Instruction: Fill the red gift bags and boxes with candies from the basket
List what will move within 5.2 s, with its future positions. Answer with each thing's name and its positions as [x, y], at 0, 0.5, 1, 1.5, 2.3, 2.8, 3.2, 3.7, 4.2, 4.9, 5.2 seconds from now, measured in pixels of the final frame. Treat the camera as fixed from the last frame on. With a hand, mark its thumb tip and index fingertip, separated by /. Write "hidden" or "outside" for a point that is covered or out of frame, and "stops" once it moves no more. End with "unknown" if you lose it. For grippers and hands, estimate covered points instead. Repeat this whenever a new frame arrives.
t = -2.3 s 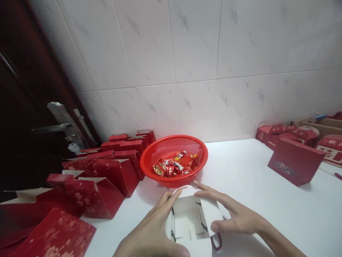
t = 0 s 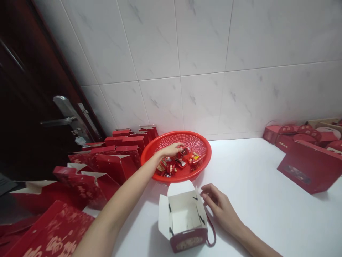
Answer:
red LOVE snack packet: hidden hidden hidden hidden hidden hidden hidden hidden hidden [199, 158] [197, 149]
left hand: [183, 149]/[185, 147] [179, 140]/[181, 143] [169, 176]/[176, 156] [171, 151]/[176, 149] [169, 157]/[173, 153] [165, 147]/[171, 144] [175, 151]/[175, 152] [179, 174]/[181, 174] [194, 152]/[193, 155] [198, 164]/[200, 164] [193, 143]/[195, 147]

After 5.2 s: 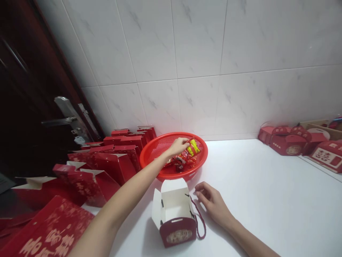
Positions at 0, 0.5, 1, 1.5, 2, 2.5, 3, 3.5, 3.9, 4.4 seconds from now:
red LOVE snack packet: [192, 149] [211, 172] [213, 174] [210, 179] [208, 181] stops
handful of small wrapped candies: hidden hidden hidden hidden hidden hidden [186, 152] [187, 155] [181, 151] [176, 147]
left hand: [188, 143]/[191, 148] [205, 179]/[214, 184] [172, 146]/[175, 145] [168, 151]/[169, 148] [173, 153]/[176, 153] [186, 166]/[191, 158] [186, 156]/[190, 154] [184, 163]/[188, 159] [179, 157]/[183, 156] [185, 140]/[187, 142]
right hand: [195, 191]/[194, 193] [218, 170]/[207, 168] [214, 174]/[211, 166] [210, 178]/[206, 170] [207, 179]/[204, 171] stops

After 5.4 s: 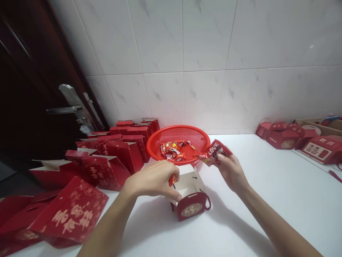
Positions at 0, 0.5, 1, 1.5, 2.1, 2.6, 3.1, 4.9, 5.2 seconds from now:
small red gift box with white interior: [187, 194] [189, 198] [189, 199] [189, 199] [190, 199] [190, 199] [191, 199] [195, 198] [197, 200]
red LOVE snack packet: [212, 153] [188, 182] [196, 190] [194, 192] [193, 194] [195, 193] [195, 189] [196, 191] [200, 197]
handful of small wrapped candies: [172, 180] [172, 186] [174, 190] [175, 191] [174, 190] [175, 189] [180, 174] [187, 198] [187, 198]
left hand: [180, 201]/[173, 187] [181, 210]/[181, 188] [182, 213]/[168, 195] [183, 213]/[170, 193] [183, 213]/[171, 193] [184, 210]/[172, 192] [184, 180]/[182, 185] [190, 204]/[183, 191] [184, 216]/[191, 192]
right hand: [217, 152]/[213, 149] [188, 184]/[188, 179] [195, 181]/[196, 181] [196, 180]/[189, 178] [197, 187]/[194, 193] [201, 193]/[196, 192] [197, 192]/[195, 188] [199, 195]/[198, 195] [205, 204]/[195, 199]

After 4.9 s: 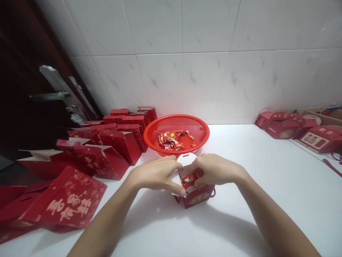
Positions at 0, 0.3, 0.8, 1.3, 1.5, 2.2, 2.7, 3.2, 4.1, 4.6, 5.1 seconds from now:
small red gift box with white interior: [193, 186] [195, 188] [188, 187] [192, 189] [192, 190] [196, 199] [200, 196] [198, 194] [193, 195] stops
red LOVE snack packet: [194, 180] [198, 185] [192, 188] [195, 185] [195, 186] [203, 200] [202, 202] [198, 199] [199, 190] [200, 201] [202, 203]
left hand: [188, 192]/[181, 179] [183, 203]/[189, 181] [182, 198]/[181, 182] [182, 200]/[178, 181] [181, 202]/[181, 182] [188, 202]/[195, 184] [193, 202]/[196, 178] [191, 200]/[194, 177] [192, 208]/[190, 218] [188, 206]/[188, 213] [190, 211]/[187, 215]
right hand: [198, 184]/[196, 184] [203, 192]/[193, 187] [201, 192]/[198, 192] [203, 203]/[198, 180] [202, 207]/[195, 182] [203, 207]/[201, 201] [212, 189]/[200, 180] [202, 189]/[200, 193] [205, 184]/[197, 188] [203, 190]/[201, 198] [209, 193]/[204, 200]

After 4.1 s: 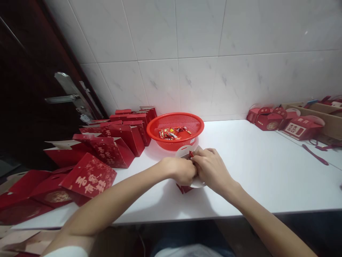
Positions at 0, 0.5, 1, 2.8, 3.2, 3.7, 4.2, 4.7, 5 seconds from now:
small red gift box with white interior: [189, 172] [190, 172] [191, 173] [187, 175] [190, 178] [190, 179] [189, 177] [187, 176] [186, 176]
red LOVE snack packet: [193, 163] [194, 171] [195, 172] [188, 173] stops
right hand: [199, 163]/[193, 168] [198, 168]/[196, 175] [202, 170]/[199, 176] [197, 175]/[192, 180] [204, 188]/[204, 172] [203, 190]/[206, 172] [198, 187]/[202, 168] [196, 186]/[199, 166] [196, 184]/[198, 167]

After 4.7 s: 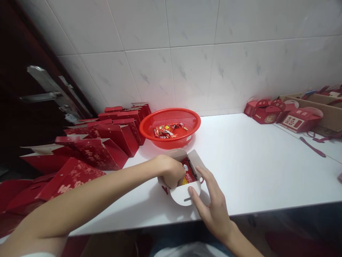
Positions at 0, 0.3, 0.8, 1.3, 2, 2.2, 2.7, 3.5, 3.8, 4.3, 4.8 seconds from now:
left hand: [168, 186]/[168, 191] [167, 185]/[168, 190] [167, 184]/[166, 189] [179, 166]/[183, 172] [185, 172]/[186, 176] [182, 174]/[185, 177] [178, 177]/[182, 180] [177, 176]/[183, 179] [176, 175]/[182, 179] [177, 173]/[180, 177] [174, 177]/[176, 181]
right hand: [193, 188]/[197, 168] [193, 186]/[195, 168] [192, 185]/[195, 167] [192, 185]/[194, 166] [192, 182]/[194, 165] [192, 183]/[195, 166] [191, 184]/[193, 166] [190, 183]/[192, 166] [190, 182]/[192, 165] stops

